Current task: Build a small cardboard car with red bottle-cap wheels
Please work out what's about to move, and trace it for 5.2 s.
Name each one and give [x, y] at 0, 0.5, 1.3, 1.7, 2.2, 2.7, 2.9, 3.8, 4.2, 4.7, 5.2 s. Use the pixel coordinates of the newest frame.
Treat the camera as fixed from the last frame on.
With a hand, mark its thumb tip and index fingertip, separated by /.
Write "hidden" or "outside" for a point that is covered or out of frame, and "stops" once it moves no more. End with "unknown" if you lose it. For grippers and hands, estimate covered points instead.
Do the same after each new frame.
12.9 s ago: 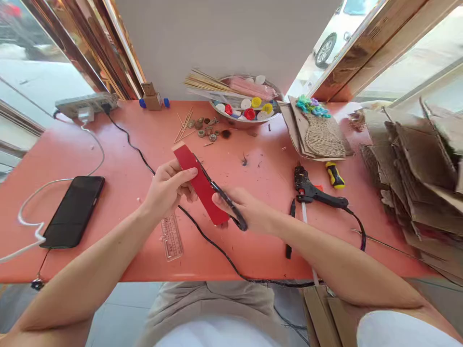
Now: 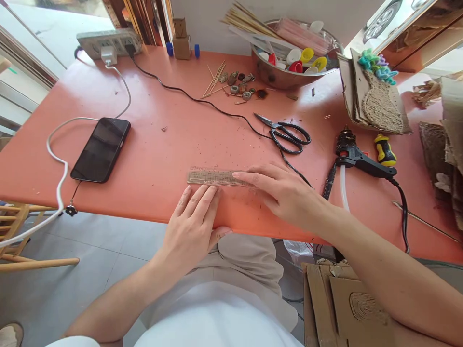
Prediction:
red and brown cardboard strip: [223, 177] [221, 178] [225, 179] [224, 178] [224, 178] [222, 179] [222, 179] [232, 195] [228, 199] [211, 205] [208, 206]
clear plastic ruler: [233, 178] [230, 179] [232, 180] [234, 180] [234, 180] [232, 180] [233, 180] [262, 163] [250, 166] [241, 178] [244, 175]
left hand: [228, 222]/[222, 186] [224, 221]/[220, 192] [228, 224]/[221, 190] [224, 222]/[224, 188] [226, 223]/[224, 187] [229, 226]/[221, 190] [230, 226]/[221, 191] [237, 226]/[238, 188] [239, 228]/[241, 195] [203, 226]/[225, 213] [193, 219]/[222, 206]
right hand: [254, 184]/[227, 178] [250, 180]/[225, 179] [257, 182]/[239, 172] [261, 182]/[248, 175] [261, 182]/[247, 176] [262, 181]/[249, 176] [261, 181]/[249, 176] [289, 188]/[283, 168] [277, 183]/[266, 163] [274, 182]/[250, 174] [282, 176]/[250, 173]

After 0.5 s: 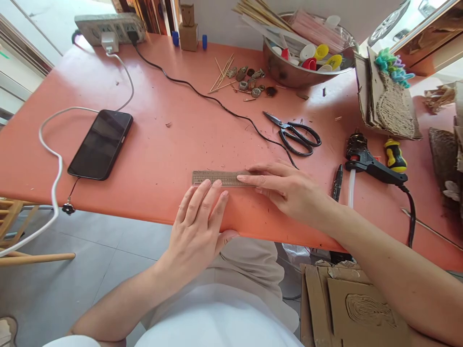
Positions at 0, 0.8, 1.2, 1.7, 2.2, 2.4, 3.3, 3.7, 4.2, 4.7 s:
red and brown cardboard strip: [227, 178] [231, 179] [231, 179] [231, 179] [228, 179] [228, 179] [238, 197] [233, 200] [216, 206] [213, 208]
clear plastic ruler: [237, 179] [239, 181] [241, 181] [241, 181] [239, 181] [239, 181] [272, 164] [258, 167] [248, 179] [251, 176]
left hand: [230, 223]/[226, 193] [233, 226]/[228, 191] [230, 225]/[231, 189] [231, 226]/[231, 189] [235, 229]/[228, 191] [236, 228]/[228, 192] [243, 228]/[244, 190] [245, 231]/[248, 197] [207, 228]/[231, 215] [197, 220]/[228, 208]
right hand: [257, 182]/[231, 180] [265, 183]/[246, 172] [269, 184]/[255, 176] [269, 184]/[254, 177] [270, 183]/[256, 178] [269, 183]/[257, 178] [300, 191]/[294, 170] [286, 186]/[275, 164] [282, 184]/[258, 175] [291, 178]/[257, 174]

